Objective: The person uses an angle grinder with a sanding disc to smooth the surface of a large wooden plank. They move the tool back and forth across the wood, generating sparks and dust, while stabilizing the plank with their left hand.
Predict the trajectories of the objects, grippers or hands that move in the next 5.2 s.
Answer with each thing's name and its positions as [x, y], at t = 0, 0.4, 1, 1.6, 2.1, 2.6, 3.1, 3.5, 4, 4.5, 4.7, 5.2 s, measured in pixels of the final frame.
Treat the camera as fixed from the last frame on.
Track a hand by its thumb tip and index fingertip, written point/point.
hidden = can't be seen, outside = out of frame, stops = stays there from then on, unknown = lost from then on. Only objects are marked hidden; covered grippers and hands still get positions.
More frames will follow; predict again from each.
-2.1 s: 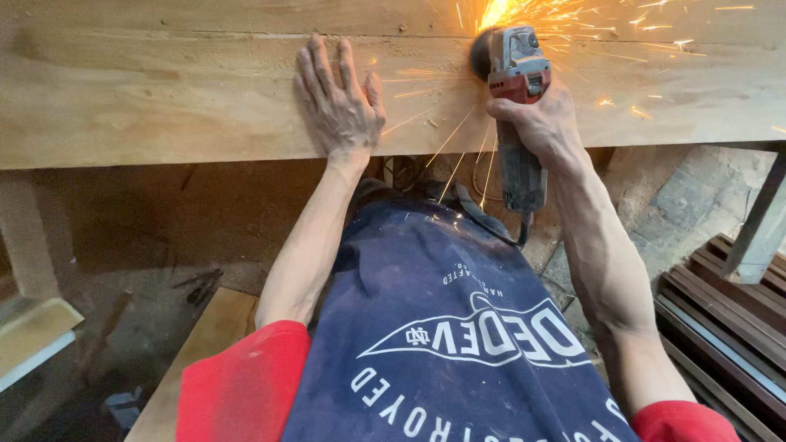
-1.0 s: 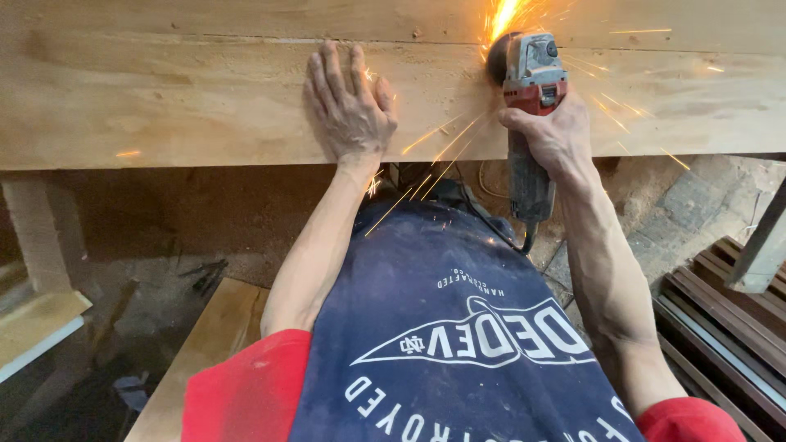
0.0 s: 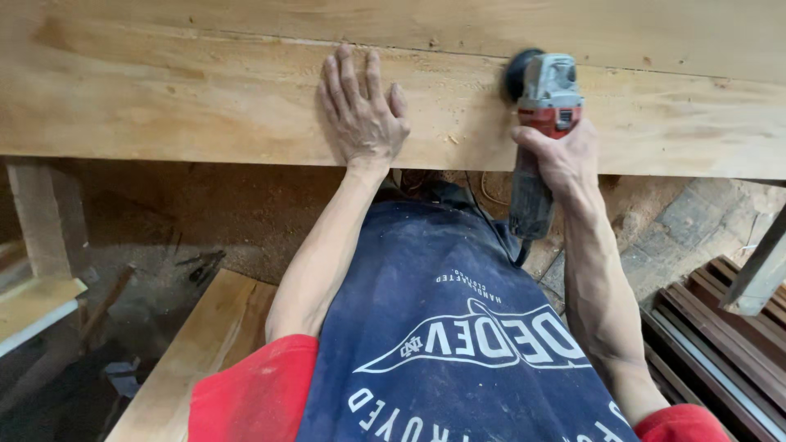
grey and red angle grinder: [543, 138] [541, 136] [560, 129] [543, 133] [559, 133] [544, 129] [546, 119] [565, 117] [574, 113] [547, 105] [545, 116] [513, 122]
left hand: [394, 85]/[367, 48] [395, 85]/[371, 49] [395, 84]/[368, 48] [400, 86]/[376, 49] [399, 84]/[374, 49] [399, 83]/[376, 46] [403, 83]/[379, 49] [403, 83]/[381, 48] [407, 90]/[387, 55] [415, 102]/[400, 64] [415, 103]/[400, 64] [424, 101]/[407, 66]
right hand: [518, 134]/[536, 115] [517, 130]/[543, 111] [535, 122]/[553, 109] [517, 126]/[547, 103] [535, 122]/[558, 107] [518, 118]/[529, 97] [521, 113]/[546, 91] [533, 108]/[551, 90] [539, 111]/[567, 97] [519, 107]/[556, 81] [520, 108]/[559, 84] [492, 111]/[534, 78]

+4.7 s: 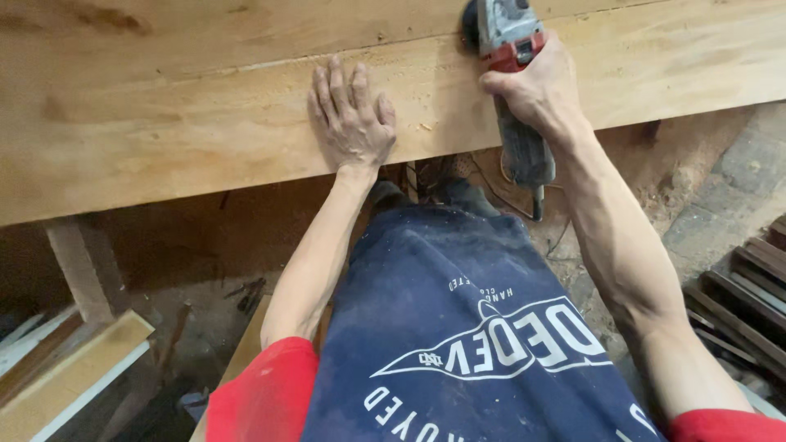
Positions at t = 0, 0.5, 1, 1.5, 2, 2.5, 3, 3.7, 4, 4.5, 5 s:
grey and red angle grinder: [517, 81] [480, 95] [662, 84] [648, 69] [488, 95] [477, 77] [487, 77] [491, 59] [477, 70] [416, 114] [521, 113]
left hand: [383, 97]/[358, 62] [391, 93]/[365, 62] [411, 96]/[393, 65] [397, 106]/[375, 77] [357, 91]/[326, 60] [349, 85]/[322, 54] [348, 86]/[328, 55] [354, 85]/[330, 55] [356, 84]/[335, 56] [430, 84]/[431, 64] [554, 85]/[557, 76]
right hand: [488, 79]/[526, 45] [455, 89]/[495, 45] [638, 77]/[676, 48] [612, 70]/[634, 40] [462, 102]/[480, 68] [449, 84]/[472, 45] [456, 82]/[480, 42] [454, 75]/[462, 46] [439, 77]/[453, 37] [387, 112]/[399, 86] [513, 109]/[514, 95]

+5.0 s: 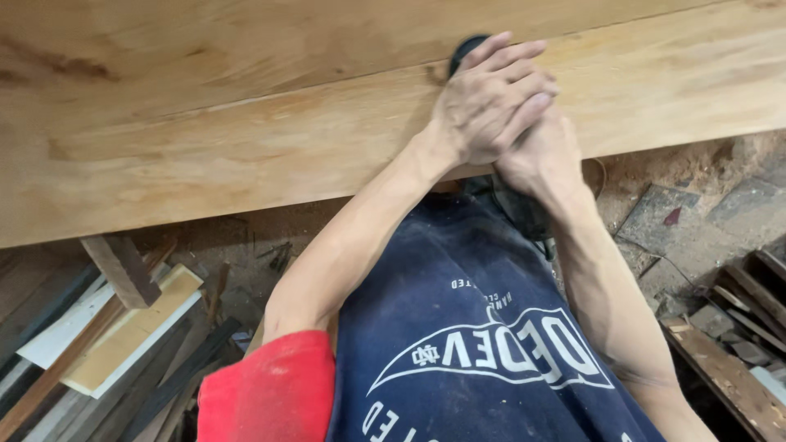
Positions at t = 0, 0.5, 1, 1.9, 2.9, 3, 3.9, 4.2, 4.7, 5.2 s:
grey and red angle grinder: [506, 133] [550, 129] [430, 139] [532, 113] [317, 150] [308, 147] [503, 147] [584, 147] [575, 138] [330, 141]
left hand: [539, 106]/[546, 92] [593, 99]/[603, 82] [446, 109]/[455, 86] [406, 123]/[395, 79] [335, 123]/[337, 94] [309, 103]/[318, 87] [554, 121]/[551, 116] [643, 126]/[648, 111] [626, 116]/[648, 105] [328, 96]/[340, 91]
right hand: [498, 127]/[502, 109] [534, 112]/[547, 85] [427, 131]/[455, 98] [495, 109]/[528, 83] [304, 146]/[301, 108] [288, 136]/[286, 94] [485, 154]/[504, 138] [560, 140]/[587, 116] [551, 136]/[587, 98] [313, 140]/[336, 112]

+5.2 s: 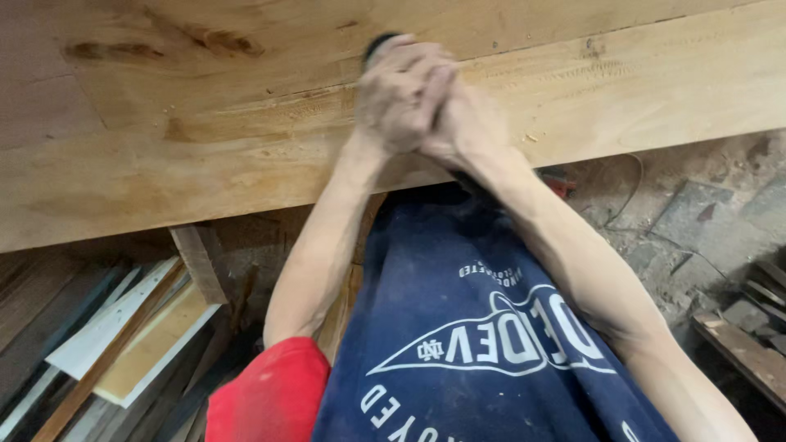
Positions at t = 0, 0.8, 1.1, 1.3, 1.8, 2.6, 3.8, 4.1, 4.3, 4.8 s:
grey and red angle grinder: [432, 120] [623, 101] [608, 100] [653, 84] [550, 128] outside outside outside outside [534, 108]
left hand: [448, 71]/[453, 68] [459, 84]/[450, 43] [460, 84]/[450, 41] [460, 83]/[450, 42] [606, 140]/[618, 113] outside [640, 98]/[654, 47] [644, 94]/[640, 30] [655, 45]/outside [555, 104]/[542, 48]
right hand: [412, 120]/[433, 93] [597, 93]/[628, 60] [589, 93]/[624, 63] [611, 82]/[636, 57] [543, 142]/[567, 109] [774, 99]/outside outside outside outside [512, 85]/[525, 36]

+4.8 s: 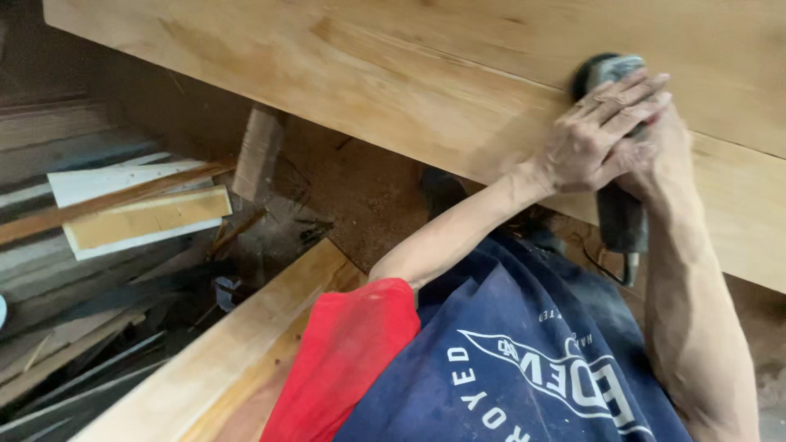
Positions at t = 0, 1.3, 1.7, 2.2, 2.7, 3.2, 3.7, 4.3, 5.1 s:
grey and red angle grinder: [618, 150] [592, 198] [468, 170] [520, 119] [636, 44] [588, 117] [580, 131] [593, 219] [502, 203]
left hand: [648, 146]/[660, 94] [622, 207]/[639, 172] [369, 104]/[358, 82] [424, 114]/[400, 77] [449, 122]/[426, 84] [468, 127]/[437, 79] [467, 117]/[455, 75] [468, 127]/[440, 76] [561, 217]/[575, 202]
right hand: [603, 126]/[632, 93] [593, 186]/[608, 155] [443, 179]/[470, 144] [491, 130]/[518, 93] [596, 56]/[614, 26] [556, 130]/[580, 97] [547, 147]/[576, 111] [564, 215]/[589, 193] [491, 208]/[518, 197]

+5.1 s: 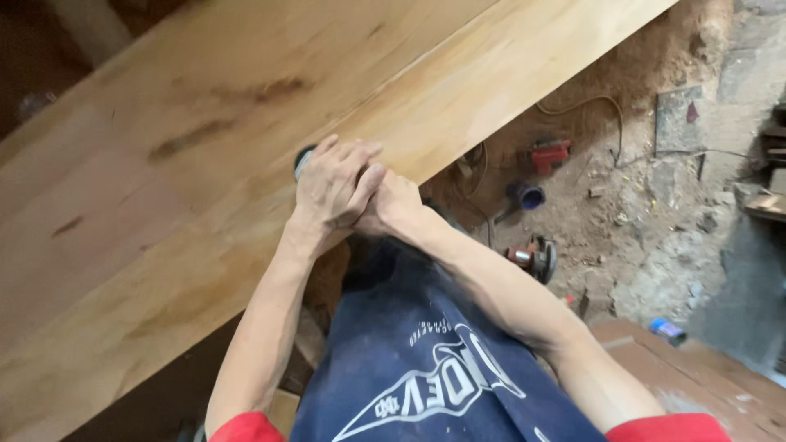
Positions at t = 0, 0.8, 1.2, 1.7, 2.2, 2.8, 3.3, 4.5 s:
grey and red angle grinder: [346, 203] [546, 132] [418, 146] [259, 242] [339, 201] [417, 161] [306, 234] [486, 122]
left hand: [381, 168]/[380, 143] [601, 79]/[593, 77] [430, 86]/[428, 75] [210, 202]/[219, 191] [305, 148]/[308, 130] [416, 89]/[408, 79] [248, 181]/[250, 165] [486, 40]/[486, 30]
right hand: [350, 210]/[364, 174] [523, 133]/[544, 102] [402, 155]/[407, 114] [241, 257]/[243, 227] [312, 205]/[329, 166] [386, 176]/[381, 145] [278, 243]/[276, 218] [468, 111]/[465, 90]

